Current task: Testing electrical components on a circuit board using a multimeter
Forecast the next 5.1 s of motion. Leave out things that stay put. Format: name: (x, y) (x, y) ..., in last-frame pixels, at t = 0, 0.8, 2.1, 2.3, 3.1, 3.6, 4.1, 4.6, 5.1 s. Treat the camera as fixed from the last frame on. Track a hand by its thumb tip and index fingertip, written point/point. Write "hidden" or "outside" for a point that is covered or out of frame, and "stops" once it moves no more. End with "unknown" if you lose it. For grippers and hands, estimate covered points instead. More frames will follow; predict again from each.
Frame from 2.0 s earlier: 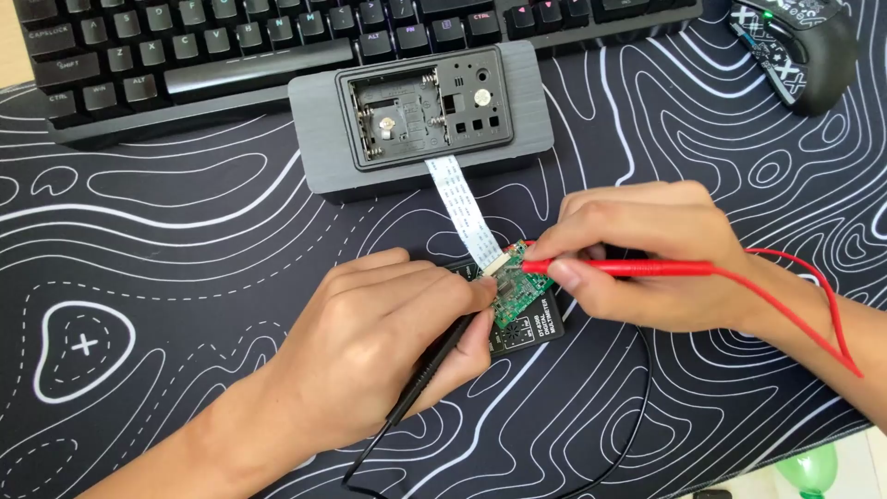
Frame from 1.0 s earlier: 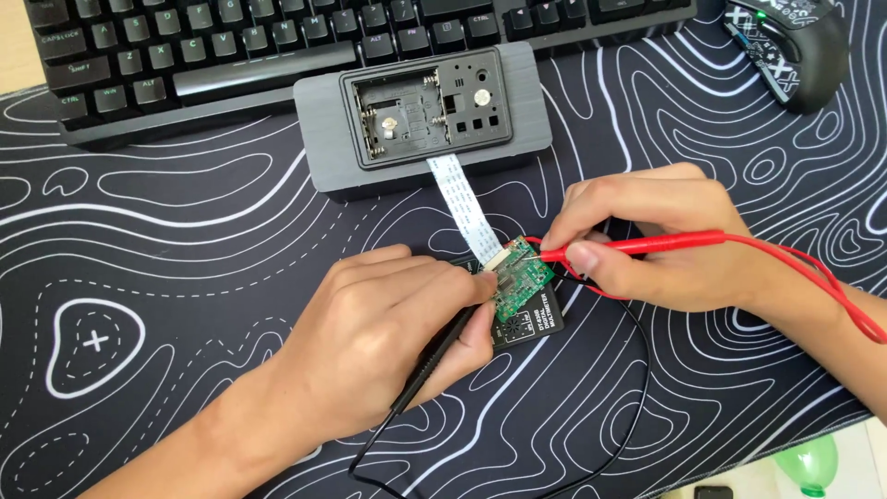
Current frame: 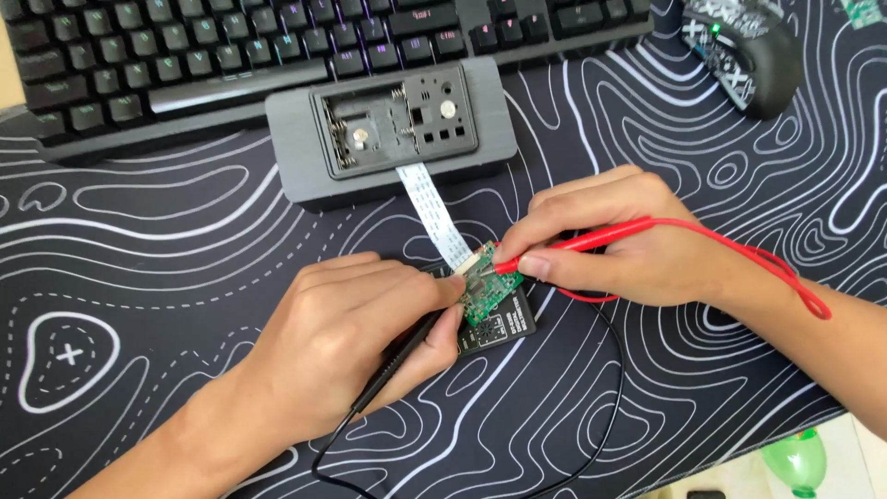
red multimeter probe: (574, 245) (582, 247) (562, 226) (562, 229) (552, 255) (562, 241) stops
left hand: (461, 307)/(448, 308) (461, 310)/(451, 302) (463, 311)/(455, 298) (463, 306)/(455, 299) (465, 304)/(464, 287) (453, 306)/(446, 304) (462, 307)/(465, 290) (474, 307)/(469, 277) (459, 299)/(442, 300)

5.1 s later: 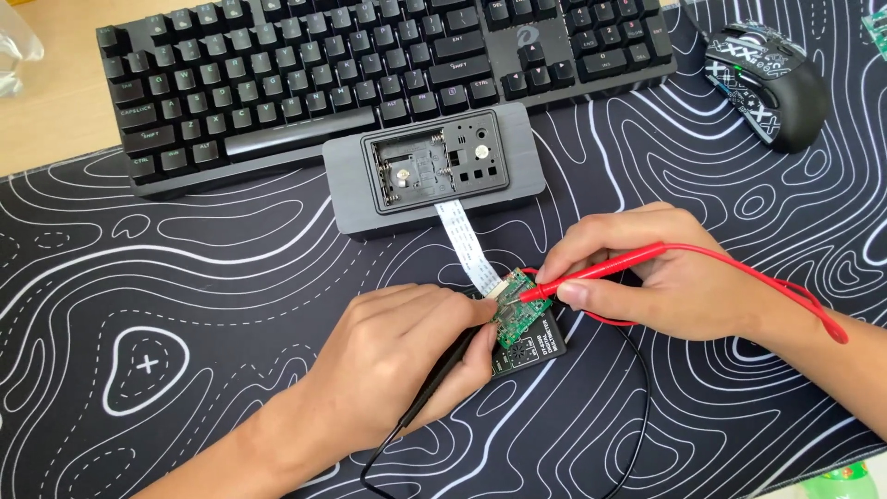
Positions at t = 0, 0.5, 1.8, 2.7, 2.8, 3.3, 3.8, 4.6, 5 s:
black multimeter probe: (439, 376) (442, 374) (443, 369) (444, 367) (444, 368) (440, 361) (443, 361) (433, 358) (429, 357)
left hand: (491, 326)/(476, 327) (496, 326)/(487, 320) (489, 319)/(483, 326) (494, 323)/(488, 326) (496, 321)/(490, 324) (496, 327)/(492, 320) (496, 328)/(495, 318) (493, 330)/(449, 349) (487, 328)/(477, 331)

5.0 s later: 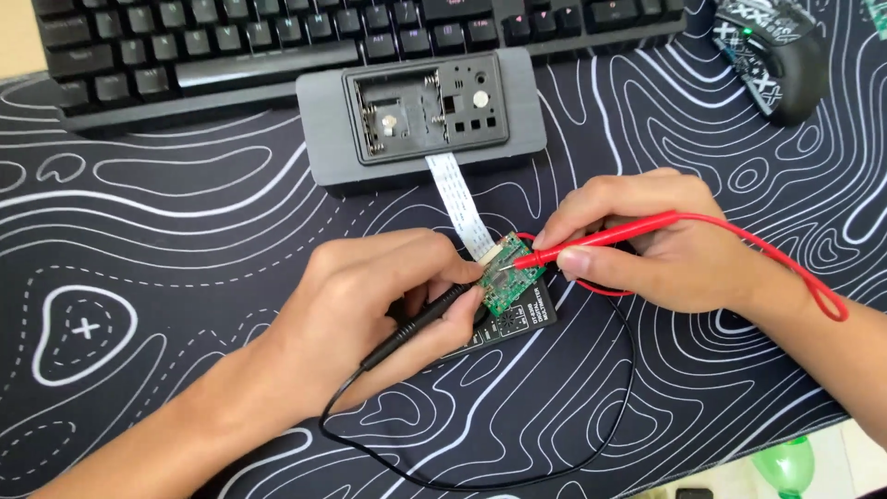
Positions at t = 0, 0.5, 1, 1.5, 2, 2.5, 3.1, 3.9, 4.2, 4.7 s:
red multimeter probe: (596, 240) (597, 242) (609, 222) (616, 199) (602, 209) (611, 200) (608, 204) (600, 208) stops
left hand: (482, 293)/(470, 296) (479, 291)/(418, 316) (476, 287)/(416, 320) (480, 289)/(405, 321) (481, 291)/(420, 317) (481, 293)/(427, 317) (482, 294)/(449, 310) (486, 298)/(464, 308) (483, 296)/(463, 304) (483, 296)/(443, 312)
right hand: (560, 257)/(545, 244) (562, 258)/(548, 245) (571, 242)/(559, 232) (573, 219)/(564, 210) (564, 234)/(549, 221) (574, 218)/(565, 208) (572, 225)/(559, 217) (566, 226)/(553, 222) (562, 230)/(548, 223) (568, 226)/(548, 217)

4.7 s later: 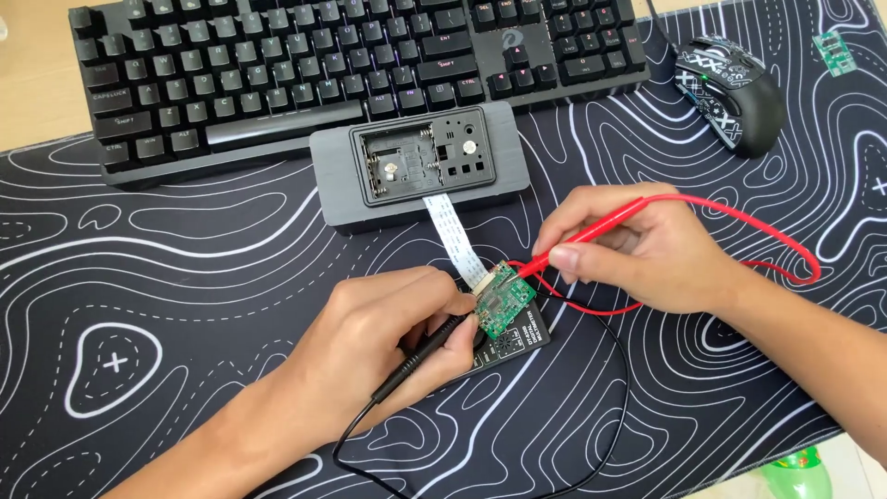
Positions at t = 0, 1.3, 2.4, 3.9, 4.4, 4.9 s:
left hand: (477, 323)/(441, 339) (478, 324)/(450, 338) (475, 317)/(414, 347) (481, 320)/(422, 345) (479, 319)/(424, 347) (479, 320)/(434, 344)

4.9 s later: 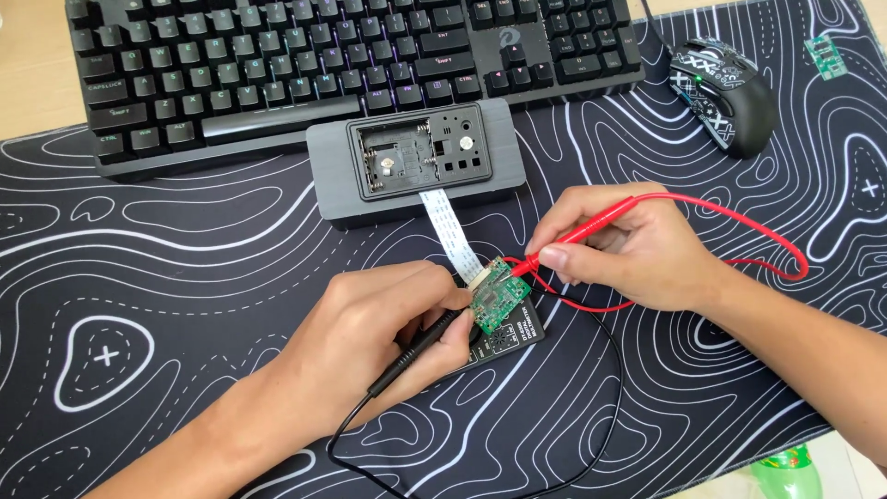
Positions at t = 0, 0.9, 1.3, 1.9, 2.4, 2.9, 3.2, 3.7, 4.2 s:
left hand: (474, 315)/(429, 338) (475, 315)/(416, 340) (475, 315)/(426, 339) (475, 315)/(432, 338) (473, 315)/(417, 340) (472, 315)/(451, 325) (472, 315)/(417, 339) (471, 317)/(435, 335) (470, 312)/(414, 340)

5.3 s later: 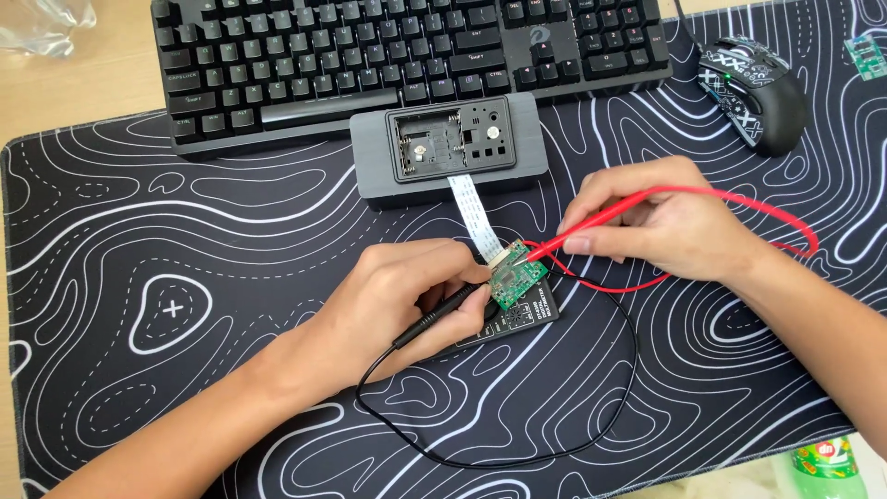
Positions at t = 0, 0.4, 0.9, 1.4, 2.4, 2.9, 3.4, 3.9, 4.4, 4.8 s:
left hand: (490, 292)/(458, 306) (490, 293)/(458, 305) (490, 292)/(453, 306) (491, 292)/(460, 306) (493, 289)/(453, 306) (492, 287)/(444, 308) (491, 287)/(439, 308) (490, 287)/(439, 308) (491, 289)/(448, 306) (491, 289)/(451, 306)

